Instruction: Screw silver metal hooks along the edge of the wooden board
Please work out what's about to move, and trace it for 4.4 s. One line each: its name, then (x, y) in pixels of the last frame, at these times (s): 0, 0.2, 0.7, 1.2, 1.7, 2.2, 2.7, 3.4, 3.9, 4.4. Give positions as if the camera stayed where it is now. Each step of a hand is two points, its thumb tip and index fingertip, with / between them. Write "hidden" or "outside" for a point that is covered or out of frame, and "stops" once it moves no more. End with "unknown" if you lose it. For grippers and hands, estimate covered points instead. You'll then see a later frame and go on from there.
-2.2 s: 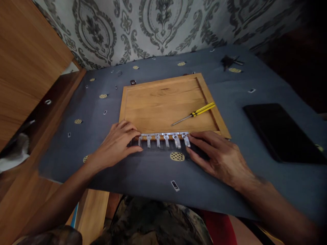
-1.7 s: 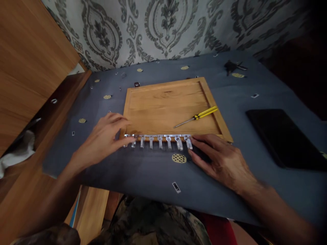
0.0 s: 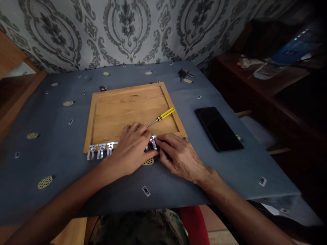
right hand: (161, 149)/(151, 143) (160, 149)/(151, 143) (160, 139)/(153, 138) (155, 139)/(151, 140) (153, 141)/(148, 143) (154, 140)/(151, 143) (157, 141)/(152, 138) (156, 140)/(150, 142) (159, 136)/(154, 135) (168, 118)/(161, 119)

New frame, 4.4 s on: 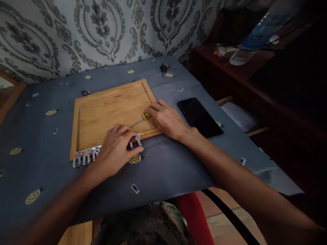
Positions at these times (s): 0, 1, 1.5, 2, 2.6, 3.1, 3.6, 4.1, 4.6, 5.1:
yellow and black screwdriver: (146, 116) (166, 104) (152, 117) (149, 119) (139, 116) (141, 116) (142, 118) (138, 117) (146, 111) (144, 114)
right hand: (151, 114)/(145, 116) (172, 90)/(168, 95) (149, 113)/(151, 113) (143, 116)/(148, 115) (129, 116)/(135, 118) (132, 119)/(141, 118) (130, 122)/(146, 120) (126, 121)/(144, 115) (137, 108)/(145, 110) (136, 117)/(143, 116)

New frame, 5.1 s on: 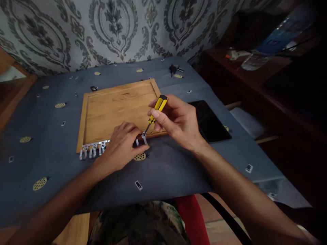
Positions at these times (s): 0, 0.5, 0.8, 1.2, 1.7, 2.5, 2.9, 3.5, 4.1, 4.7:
yellow and black screwdriver: (155, 112) (153, 117) (153, 119) (161, 113) (157, 115) (156, 116) (154, 120) (155, 121) (164, 115) (158, 117)
right hand: (149, 114)/(154, 114) (148, 124)/(152, 120) (143, 127)/(158, 119) (151, 113)/(169, 114) (147, 118)/(162, 117) (146, 122)/(158, 118) (145, 129)/(155, 121) (144, 127)/(157, 127) (156, 115)/(166, 122) (148, 118)/(159, 124)

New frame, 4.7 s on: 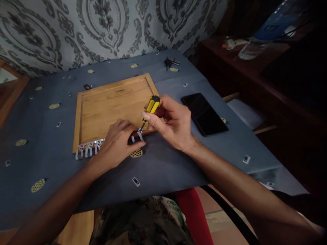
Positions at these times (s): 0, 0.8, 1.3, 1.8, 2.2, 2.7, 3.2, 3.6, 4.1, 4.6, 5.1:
yellow and black screwdriver: (150, 112) (140, 115) (135, 116) (138, 116) (143, 112) (143, 116) (139, 118) (134, 114) (145, 112) (144, 115) (141, 117)
right hand: (140, 114)/(152, 119) (135, 120)/(133, 117) (128, 122)/(135, 118) (129, 121)/(137, 119) (138, 108)/(145, 110) (137, 113)/(144, 116) (132, 124)/(138, 124) (124, 120)/(138, 121) (137, 112)/(147, 116) (135, 117)/(141, 117) (129, 125)/(139, 122)

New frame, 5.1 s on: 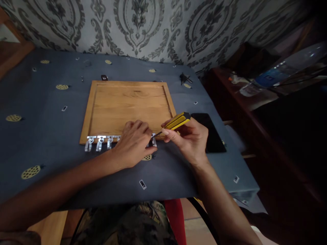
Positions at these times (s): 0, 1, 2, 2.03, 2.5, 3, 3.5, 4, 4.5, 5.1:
yellow and black screwdriver: (171, 125) (173, 125) (189, 123) (189, 123) (177, 125) (175, 124) (174, 126) (171, 130) (177, 125) (173, 125)
right hand: (159, 130)/(164, 129) (164, 126)/(169, 125) (182, 124)/(179, 125) (181, 124)/(178, 124) (168, 126)/(170, 125) (168, 125)/(167, 121) (169, 128)/(166, 125) (155, 132)/(166, 133) (172, 122)/(172, 124) (166, 125)/(168, 125)

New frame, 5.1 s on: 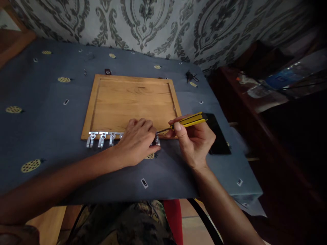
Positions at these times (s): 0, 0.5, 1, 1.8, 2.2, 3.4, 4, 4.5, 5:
yellow and black screwdriver: (180, 124) (177, 125) (193, 125) (184, 126) (182, 125) (196, 117) (191, 119) (185, 121) (183, 124)
right hand: (173, 123)/(174, 124) (162, 124)/(172, 128) (188, 120)/(184, 125) (177, 122)/(177, 127) (172, 125)/(174, 127) (193, 120)/(182, 124) (190, 122)/(179, 126) (181, 126)/(176, 128) (177, 130)/(174, 133)

